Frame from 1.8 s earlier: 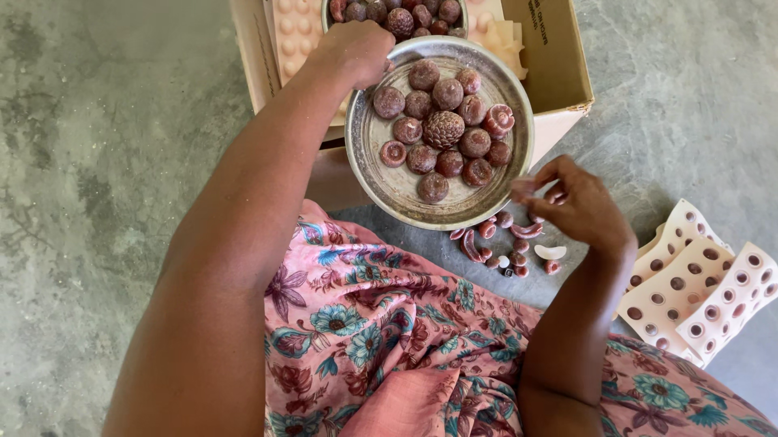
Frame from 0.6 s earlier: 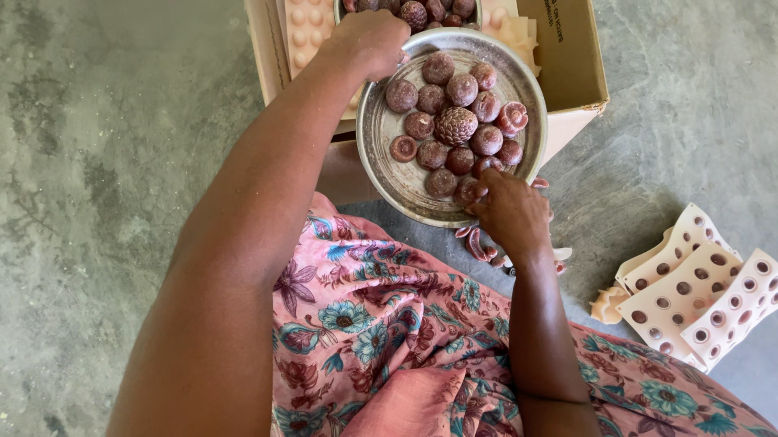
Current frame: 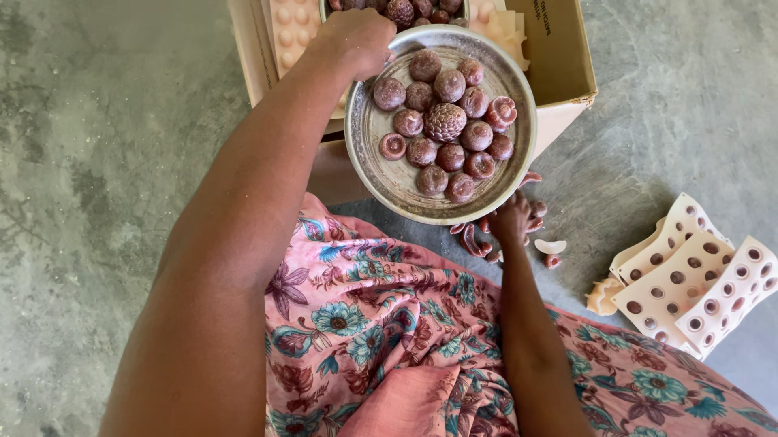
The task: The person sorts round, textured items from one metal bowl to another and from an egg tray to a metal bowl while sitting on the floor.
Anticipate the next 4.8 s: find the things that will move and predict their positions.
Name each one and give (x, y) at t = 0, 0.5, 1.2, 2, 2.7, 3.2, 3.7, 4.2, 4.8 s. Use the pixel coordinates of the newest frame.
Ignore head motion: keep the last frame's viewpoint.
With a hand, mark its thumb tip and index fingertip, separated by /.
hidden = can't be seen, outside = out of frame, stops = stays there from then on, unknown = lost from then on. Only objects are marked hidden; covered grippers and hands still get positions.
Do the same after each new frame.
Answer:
round maroon wax piece: hidden hidden hidden hidden (410, 182) (393, 190) (403, 178) (403, 179) (412, 176)
round dusky purple wax piece: hidden hidden hidden hidden (435, 201) (432, 194) (430, 187) (428, 180) (432, 176)
right hand: (495, 208)/(507, 188) (493, 217)/(512, 195) (494, 216)/(505, 196) (570, 166)/(557, 161) (413, 202)/(406, 164) (380, 208)/(410, 189) (398, 198)/(411, 183) (418, 204)/(417, 193) (415, 187)/(412, 170)

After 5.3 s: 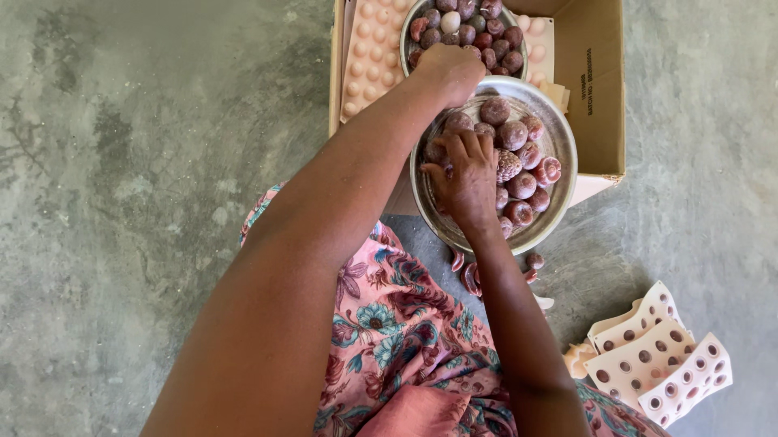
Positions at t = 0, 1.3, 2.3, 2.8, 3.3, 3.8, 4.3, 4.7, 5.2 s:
round steel plate of wax pieces: (494, 164) (467, 150) (457, 185) (467, 185) (449, 189) (453, 193) (459, 195) stops
round maroon wax piece: hidden (425, 197) (419, 216) (424, 211) (400, 213) (400, 208) stops
round dusky purple wax piece: (438, 149) (408, 144) (410, 168) (418, 162) (397, 161) hidden hidden hidden hidden
domed purple wax piece: hidden hidden hidden hidden (651, 181) (616, 176) (579, 172) (548, 168) (508, 149)
left hand: (460, 91)/(458, 89) (439, 82)/(431, 71) (446, 115)/(438, 107) (451, 116)/(446, 107) (430, 115)/(426, 107) (445, 109)/(446, 102) (452, 112)/(451, 109) stops
right hand: (424, 167)/(438, 138) (454, 228)/(464, 213) (481, 211)/(475, 212) (502, 208)/(490, 213) (639, 184)/(633, 183) (521, 187)/(528, 168) (533, 190)/(531, 186) (549, 174)/(546, 155) (506, 142)/(532, 147)

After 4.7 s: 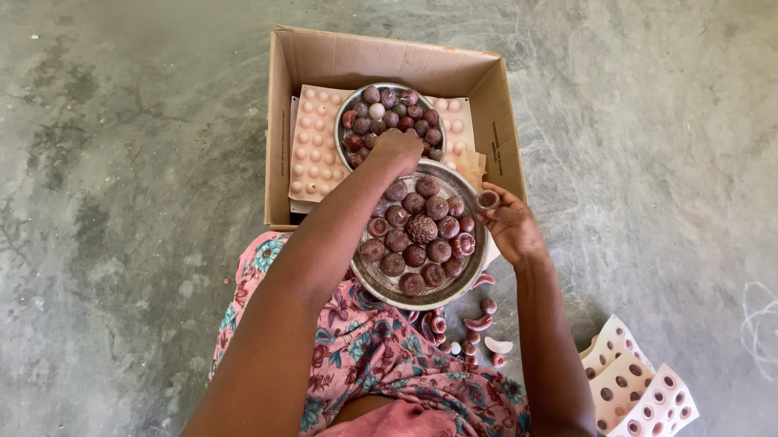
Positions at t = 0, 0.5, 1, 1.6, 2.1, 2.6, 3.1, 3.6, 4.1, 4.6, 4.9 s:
round steel plate of wax pieces: (421, 234) (420, 235) (418, 232) (419, 219) (408, 227) (410, 219) (410, 216) (415, 213) (420, 208) (426, 213) (424, 215)
domed purple wax piece: (487, 199) (454, 188) (452, 183) (455, 174) (444, 182) (446, 175) (443, 172) (448, 171) (453, 167) (458, 173) (456, 174)
left hand: (401, 165)/(403, 162) (403, 166)/(406, 162) (401, 162)/(404, 159) (405, 156)/(405, 153) (406, 161)/(407, 154) (403, 159)/(406, 154) (406, 155)/(402, 148) (408, 152)/(410, 144) (410, 153)/(414, 145) (416, 157)/(418, 149) (414, 157)/(414, 152)
right hand: (488, 204)/(485, 189) (450, 183)/(474, 184) (455, 187)/(463, 177) (575, 216)/(571, 219) (472, 265)/(484, 238) (470, 270)/(480, 264) (512, 307)/(517, 306) (457, 326)/(472, 323) (434, 333)/(453, 333) (449, 302)/(483, 299) (459, 309)/(471, 302)

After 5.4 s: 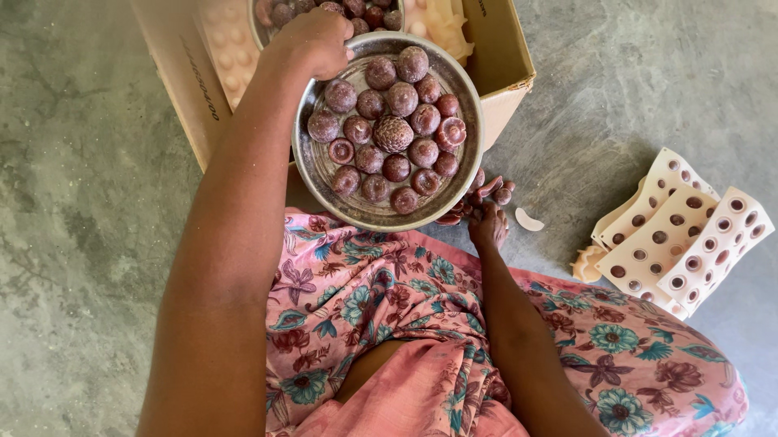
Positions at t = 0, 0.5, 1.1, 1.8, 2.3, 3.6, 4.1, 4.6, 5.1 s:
round steel plate of wax pieces: (388, 131) (385, 130) (388, 133) (380, 140) (383, 138) (445, 119) stops
round maroon wax piece: (345, 181) (343, 179) (344, 180) (340, 185) (343, 184) (422, 176) stops
round dusky purple wax piece: (323, 126) (321, 125) (323, 126) (319, 132) (322, 129) (387, 135) stops
domed purple wax piece: (412, 63) (410, 64) (413, 66) (407, 72) (411, 72) (438, 44) stops
left hand: (348, 56)/(350, 45) (348, 57)/(347, 48) (349, 59)/(352, 46) (343, 67)/(347, 55) (349, 65)/(351, 54) (368, 80)/(378, 65) (368, 81)/(376, 62) stops
right hand: (471, 215)/(483, 205) (459, 218)/(463, 204) (463, 223)/(460, 213) (477, 200)/(474, 199) (432, 216)/(432, 207) (547, 130)/(550, 115) (462, 202)/(483, 184) (471, 198)/(497, 194) (434, 210)/(439, 200)

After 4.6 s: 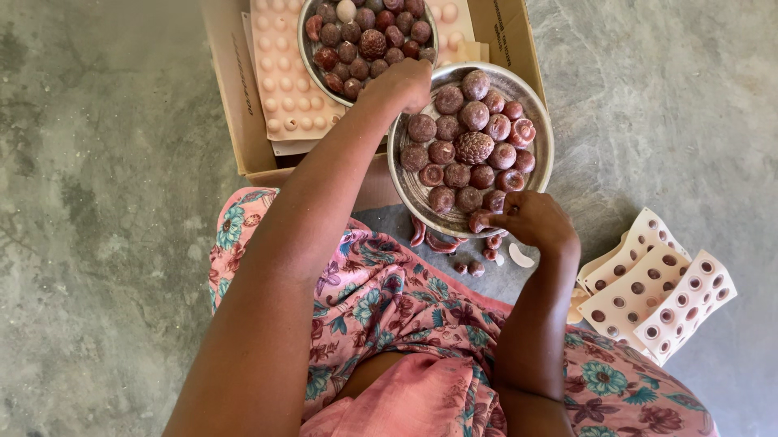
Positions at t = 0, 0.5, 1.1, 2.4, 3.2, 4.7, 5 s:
small pinkish wax piece: hidden hidden (502, 202) (518, 201) (522, 196) (520, 204) (521, 204)
right hand: (488, 224)/(510, 224) (459, 230)/(464, 221) (491, 205)/(487, 198) (519, 212)/(530, 206) (479, 223)/(480, 227) (546, 154)/(564, 144) (545, 152)/(553, 144)

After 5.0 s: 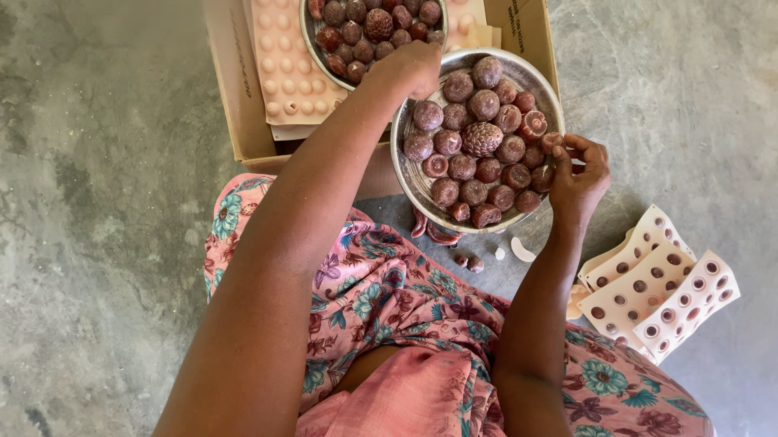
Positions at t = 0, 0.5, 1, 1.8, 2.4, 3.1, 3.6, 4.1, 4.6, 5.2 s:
round mauve wax piece: hidden hidden hidden hidden hidden (597, 118) (541, 86) (525, 76) (525, 73) (529, 69)
right hand: (557, 149)/(566, 140) (555, 145)/(559, 145) (525, 200)/(533, 192) (511, 202)/(512, 199) (546, 109)/(563, 96) (569, 112)/(577, 103) (520, 85)/(540, 69) (529, 76)/(529, 56) (564, 149)/(559, 145) (506, 194)/(515, 188)

